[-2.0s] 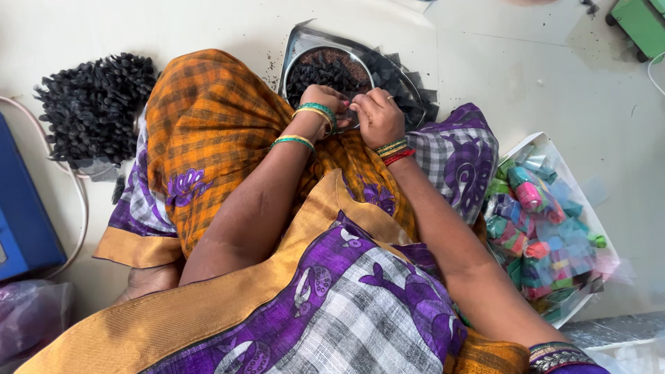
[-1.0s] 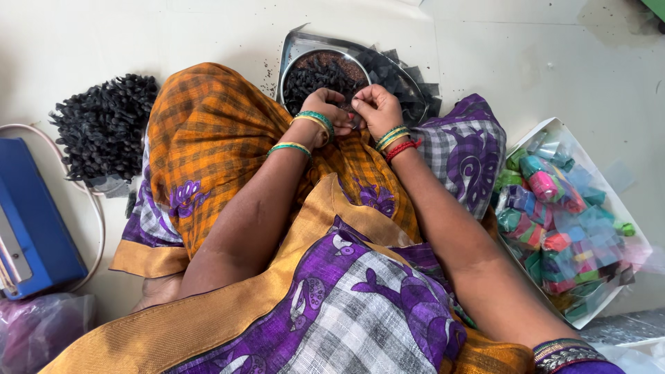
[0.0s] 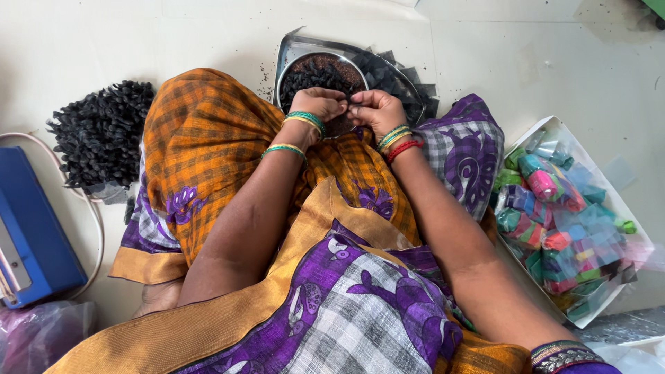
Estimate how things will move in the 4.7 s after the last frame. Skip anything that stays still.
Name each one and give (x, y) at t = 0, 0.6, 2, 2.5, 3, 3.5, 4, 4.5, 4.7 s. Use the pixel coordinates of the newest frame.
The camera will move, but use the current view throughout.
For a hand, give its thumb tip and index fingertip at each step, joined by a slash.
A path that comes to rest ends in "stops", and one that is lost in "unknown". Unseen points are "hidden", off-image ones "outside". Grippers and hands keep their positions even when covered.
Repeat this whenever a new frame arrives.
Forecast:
left hand: (340, 105)/(341, 95) (349, 114)/(343, 108) (349, 111)/(349, 112) (346, 114)/(348, 114) (345, 116)/(343, 114) (350, 102)/(357, 95) (340, 97)/(345, 101) (343, 119)/(340, 117) (344, 112)/(344, 116)
right hand: (357, 107)/(355, 99) (352, 111)/(350, 105) (355, 113)/(352, 110) (355, 111)/(361, 95) (350, 118)/(348, 111) (358, 97)/(365, 94) (351, 110)/(356, 88) (348, 118)/(346, 108) (350, 111)/(347, 105)

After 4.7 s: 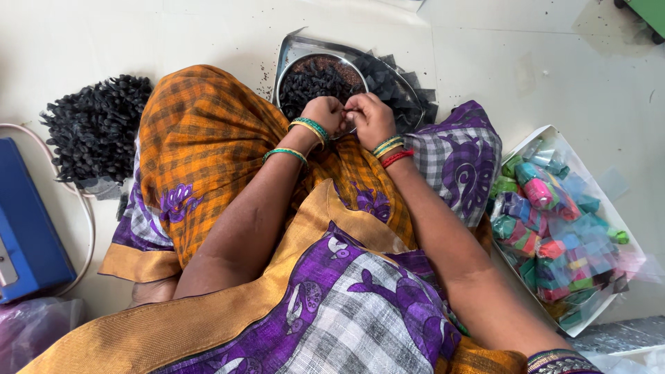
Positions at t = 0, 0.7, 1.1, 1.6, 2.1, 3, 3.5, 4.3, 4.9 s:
small black fabric square: hidden hidden hidden hidden hidden hidden hidden (426, 102) (373, 104)
left hand: (345, 113)/(345, 117) (333, 119)/(345, 112) (350, 105)/(350, 111) (347, 102)/(347, 115) (354, 105)/(353, 106) (350, 104)/(350, 115) (342, 103)/(334, 113) (362, 141)/(360, 140) (368, 103)/(361, 106)
right hand: (351, 113)/(348, 106) (357, 102)/(358, 98) (352, 108)/(353, 105) (354, 103)/(354, 106) (360, 93)/(355, 115) (356, 98)/(353, 107) (357, 92)/(352, 113) (427, 105)/(431, 102) (382, 106)/(383, 100)

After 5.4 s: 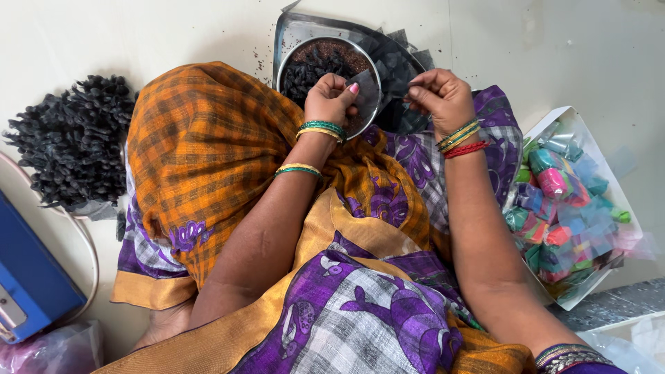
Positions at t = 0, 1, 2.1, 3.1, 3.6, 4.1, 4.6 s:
small black fabric square: (365, 87) (386, 93) (326, 87) (347, 105) (352, 99) (349, 105) (349, 105)
left hand: (357, 86)/(350, 91) (379, 97)/(376, 97) (312, 81)/(314, 77) (334, 95)/(337, 89) (335, 97)/(335, 88) (338, 103)/(342, 96) (347, 118)/(340, 102)
right hand: (412, 89)/(414, 83) (399, 89)/(400, 88) (330, 132)/(336, 130) (355, 114)/(350, 103) (361, 118)/(357, 81) (355, 110)/(355, 97) (359, 106)/(357, 101)

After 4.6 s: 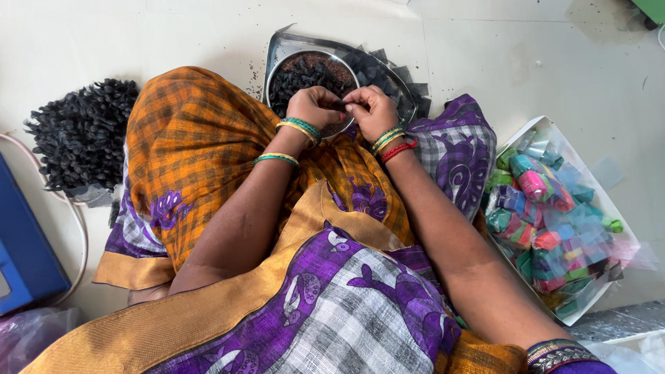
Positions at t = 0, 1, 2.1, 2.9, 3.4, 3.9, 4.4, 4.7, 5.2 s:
small black fabric square: (342, 106) (341, 114) (344, 97) (340, 105) (339, 108) (335, 112) (339, 108) (332, 117) (339, 110)
left hand: (340, 118)/(334, 104) (333, 117)/(306, 99) (344, 103)/(351, 92) (339, 110)/(337, 109) (332, 107)/(334, 115) (340, 112)/(340, 119) (340, 111)/(342, 115) (331, 124)/(329, 130) (337, 113)/(338, 121)
right hand: (350, 106)/(348, 102) (342, 119)/(338, 109) (350, 99)/(355, 95) (347, 115)/(345, 100) (342, 111)/(342, 109) (345, 113)/(340, 110) (343, 120)/(337, 104) (340, 125)/(334, 116) (345, 107)/(346, 113)

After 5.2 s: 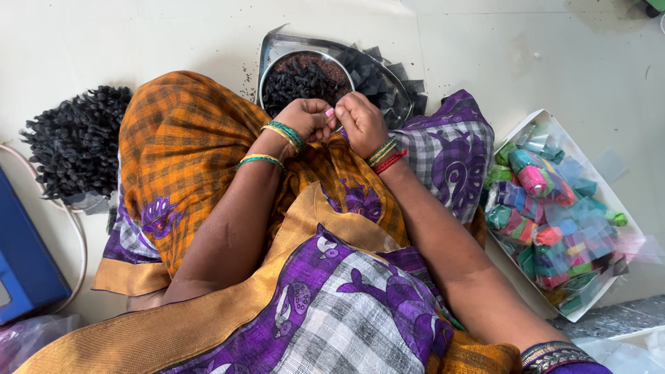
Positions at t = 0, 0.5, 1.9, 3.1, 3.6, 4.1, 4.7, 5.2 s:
small black fabric square: (332, 110) (335, 108) (308, 92) hidden hidden hidden hidden hidden
small black fabric square: hidden hidden hidden (307, 75) (301, 80) (328, 108) (334, 108) (333, 105)
left hand: (332, 114)/(333, 122) (331, 112)/(329, 115) (306, 95)/(306, 99) (299, 77)/(298, 76) (294, 83)/(293, 79) (323, 105)/(324, 101) (322, 113)/(326, 107) (314, 101)/(319, 97)
right hand: (338, 107)/(340, 114) (340, 96)/(340, 121) (344, 98)/(343, 118) (333, 102)/(337, 99) (322, 128)/(323, 128) (329, 97)/(331, 96) (337, 101)/(334, 96) (347, 105)/(338, 98)

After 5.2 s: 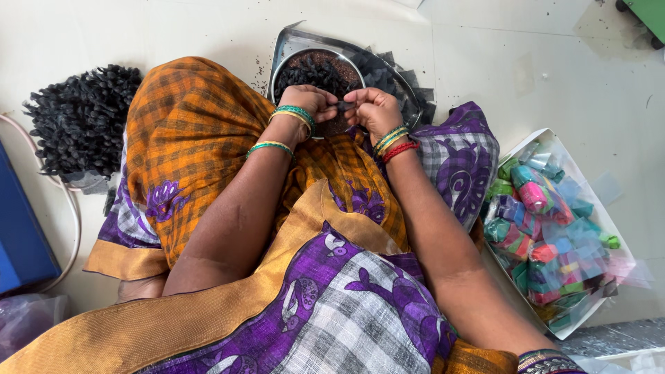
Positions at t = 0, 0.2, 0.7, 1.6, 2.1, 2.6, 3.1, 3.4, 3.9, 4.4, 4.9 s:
left hand: (326, 101)/(331, 97) (333, 106)/(337, 97) (337, 106)/(338, 101) (340, 112)/(348, 106) (342, 102)/(352, 93) (342, 110)/(347, 114) (341, 114)/(340, 113) (340, 118)/(344, 126) (342, 115)/(343, 125) (329, 115)/(329, 121) (339, 111)/(338, 126)
right hand: (358, 108)/(350, 99) (348, 109)/(347, 98) (346, 108)/(342, 99) (347, 110)/(345, 107) (346, 101)/(349, 98) (351, 111)/(350, 93) (345, 119)/(341, 105) (343, 117)/(340, 114) (349, 102)/(349, 114) (345, 108)/(341, 102) (343, 103)/(341, 112)

